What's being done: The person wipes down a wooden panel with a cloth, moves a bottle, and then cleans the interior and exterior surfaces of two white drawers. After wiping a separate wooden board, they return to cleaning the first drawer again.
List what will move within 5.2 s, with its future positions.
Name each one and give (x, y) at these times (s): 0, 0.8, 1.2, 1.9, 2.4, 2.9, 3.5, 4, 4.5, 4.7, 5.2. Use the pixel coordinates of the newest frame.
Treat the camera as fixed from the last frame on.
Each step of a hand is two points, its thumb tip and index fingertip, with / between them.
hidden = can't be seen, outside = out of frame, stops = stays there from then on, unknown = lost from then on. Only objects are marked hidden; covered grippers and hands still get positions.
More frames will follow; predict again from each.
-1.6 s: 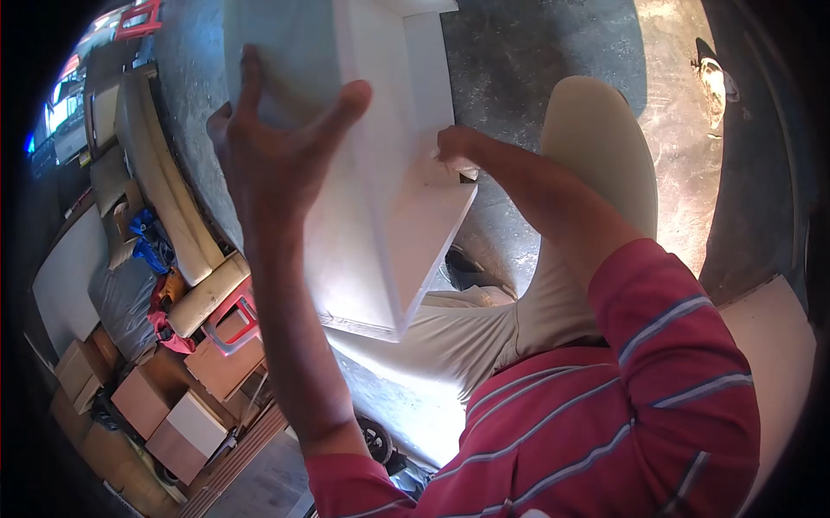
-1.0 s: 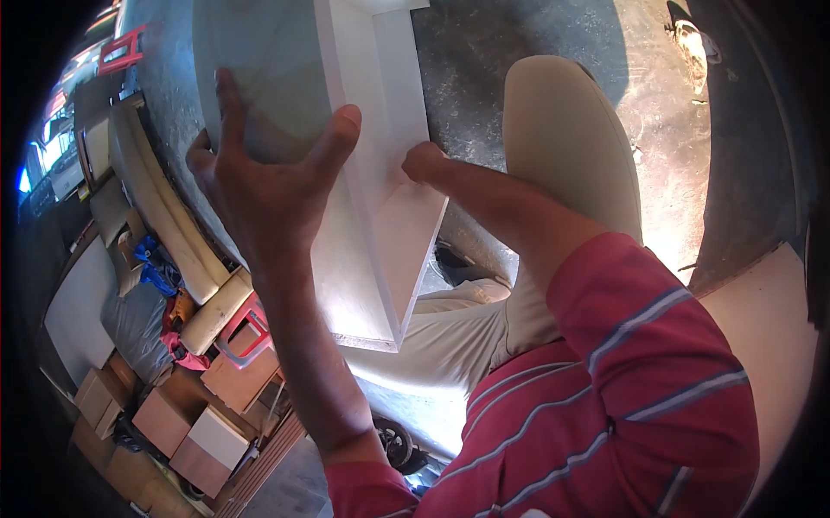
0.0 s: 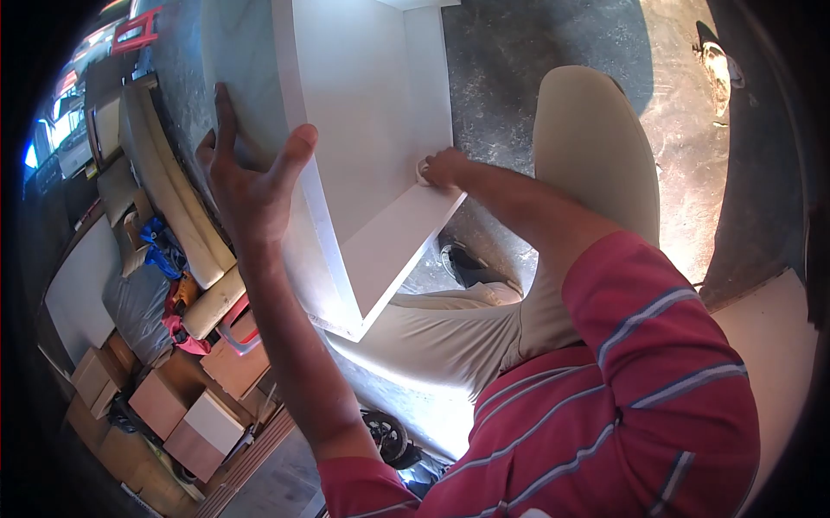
white wooden drawer: (344, 155) (333, 160) (332, 161) (327, 166) (327, 169) (324, 161) (328, 138) (338, 107) (327, 91) (321, 90) (318, 110)
white cleaning cloth: (428, 174) (428, 180) (435, 165) (435, 160) (427, 175) (416, 106) (414, 113) (367, 1) (412, 11) (406, 18) (425, 13)
right hand: (430, 175)/(427, 172) (435, 175)/(432, 172) (436, 175)/(429, 169) (436, 166)/(433, 164) (435, 180)/(429, 176) (421, 106)/(414, 98) (427, 116)/(426, 108) outside/(357, 1) (404, 19)/(407, 2) (409, 38)/(404, 16) (416, 15)/(414, 7)

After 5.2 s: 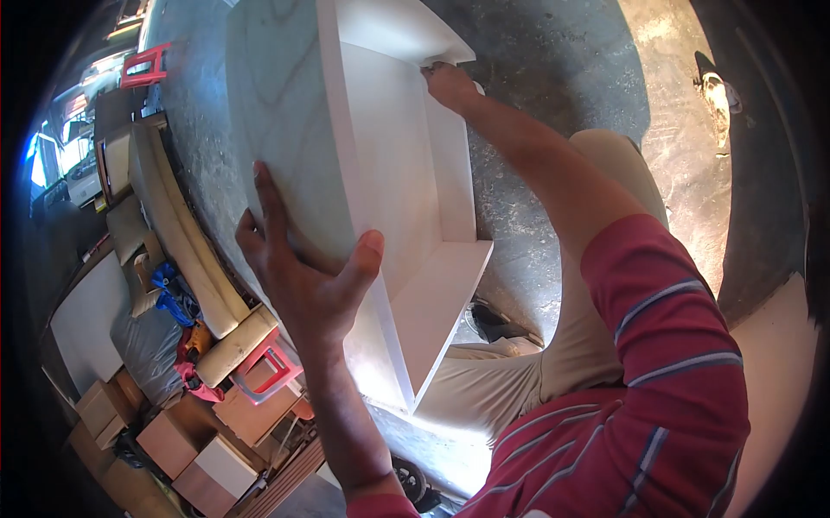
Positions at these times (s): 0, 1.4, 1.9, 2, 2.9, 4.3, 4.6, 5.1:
white wooden drawer: (372, 205) (401, 176) (347, 208) (343, 217) (342, 191) (336, 223) (346, 235) (338, 214)
white cleaning cloth: (441, 70) (353, 57) (319, 86) (313, 92) (261, 149) (318, 381) (304, 219) (259, 260)
left hand: (374, 231)/(258, 166) (386, 237)/(255, 164) (363, 232)/(248, 170) (364, 236)/(245, 174) (266, 244)/(218, 188) (263, 225)/(218, 189) (264, 222)/(220, 187) (200, 236)/(224, 188)
right hand: (432, 72)/(430, 63) (354, 69)/(343, 46) (316, 134)/(297, 132) (341, 158)/(324, 152) (263, 169)/(242, 154) (357, 392)/(331, 403) (305, 222)/(292, 211) (264, 243)/(263, 230)

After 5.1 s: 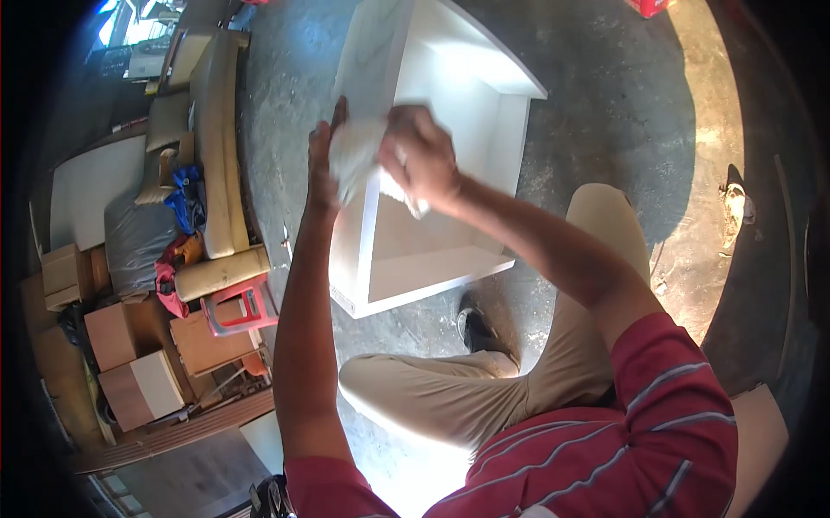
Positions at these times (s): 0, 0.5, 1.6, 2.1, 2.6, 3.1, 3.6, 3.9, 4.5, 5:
white wooden drawer: (432, 162) (434, 152) (436, 150) (440, 180) (424, 191) (417, 199) (410, 194) (413, 187) (416, 191) (417, 182)
white cleaning cloth: (366, 158) outside (495, 35) (431, 144) (443, 258) (342, 305) (399, 275) (424, 286) (479, 253) (480, 233)
left hand: (317, 118)/(345, 99) (387, 133)/(346, 98) (375, 134)/(337, 99) (374, 129)/(340, 102) (373, 129)/(344, 102) (377, 130)/(344, 105) (361, 131)/(332, 106) (352, 129)/(334, 106) (344, 131)/(336, 111) (351, 132)/(329, 107)
right hand: (377, 148)/(386, 136) outside (492, 21)/(497, 20) (463, 98)/(440, 100) (437, 259)/(442, 262) (376, 327)/(368, 306) (429, 282)/(420, 277) (434, 281)/(436, 275) (484, 249)/(485, 240) (489, 229)/(485, 227)

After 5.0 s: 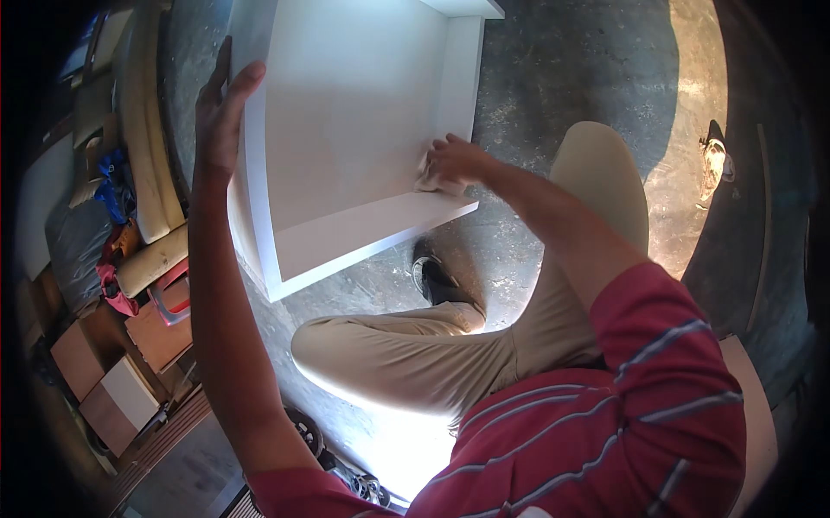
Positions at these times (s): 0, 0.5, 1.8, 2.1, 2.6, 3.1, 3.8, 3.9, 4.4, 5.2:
white cleaning cloth: (432, 174) (473, 60) hidden hidden hidden hidden hidden hidden hidden hidden
right hand: (443, 168)/(438, 167) (465, 66)/(477, 54) unknown

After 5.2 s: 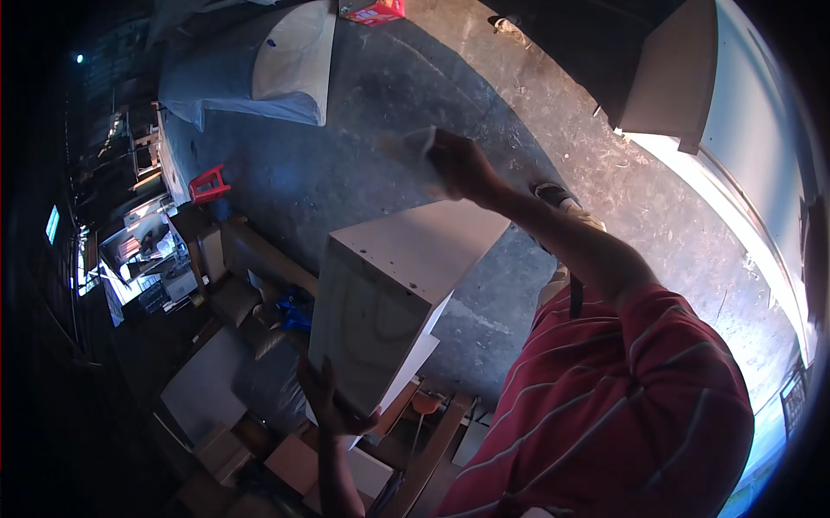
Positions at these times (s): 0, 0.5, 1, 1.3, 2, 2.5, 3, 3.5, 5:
white wooden drawer: (396, 311) (369, 295) (354, 300) (358, 298) (350, 289) (406, 375) (803, 251) hidden (777, 130)
white cleaning cloth: (411, 158) (508, 197) (449, 163) (382, 159) (534, 213) (564, 248) (760, 247) hidden hidden
left hand: (380, 403)/(327, 354) (362, 407)/(298, 362) (351, 412)/(286, 370) (356, 405)/(293, 363) (336, 392)/(260, 343) outside unknown
right hand: (427, 159)/(416, 155) (488, 178)/(485, 178) (445, 181)/(445, 182) (402, 173)/(392, 174) (527, 205)/(525, 201) (573, 237)/(547, 211) (778, 233)/(769, 221) unknown

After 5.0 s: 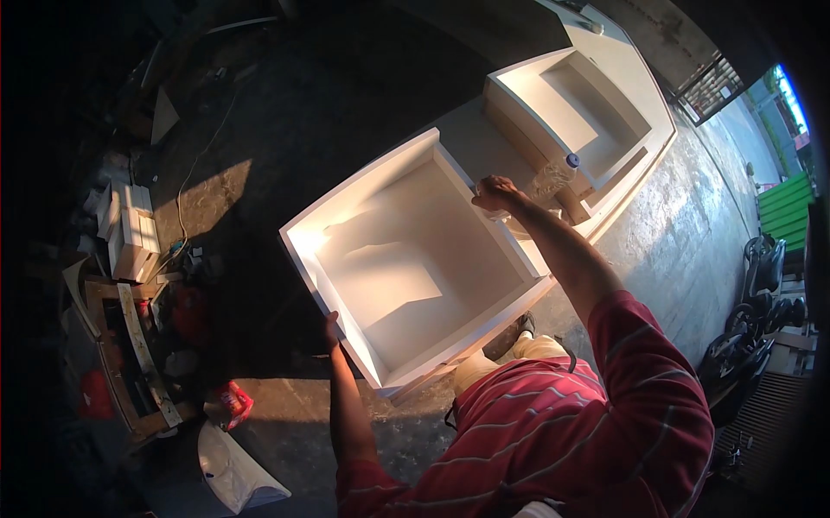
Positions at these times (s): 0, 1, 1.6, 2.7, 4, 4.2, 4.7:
white cleaning cloth: (493, 207) (440, 126) (439, 152) (467, 140) (355, 186) (286, 222) (369, 336)
right hand: (476, 197)/(484, 192) (442, 129)/(442, 129) (443, 151)/(439, 139) (460, 135)/(465, 125) (312, 202)/(318, 191) (280, 241)/(285, 240) (378, 341)/(370, 338)

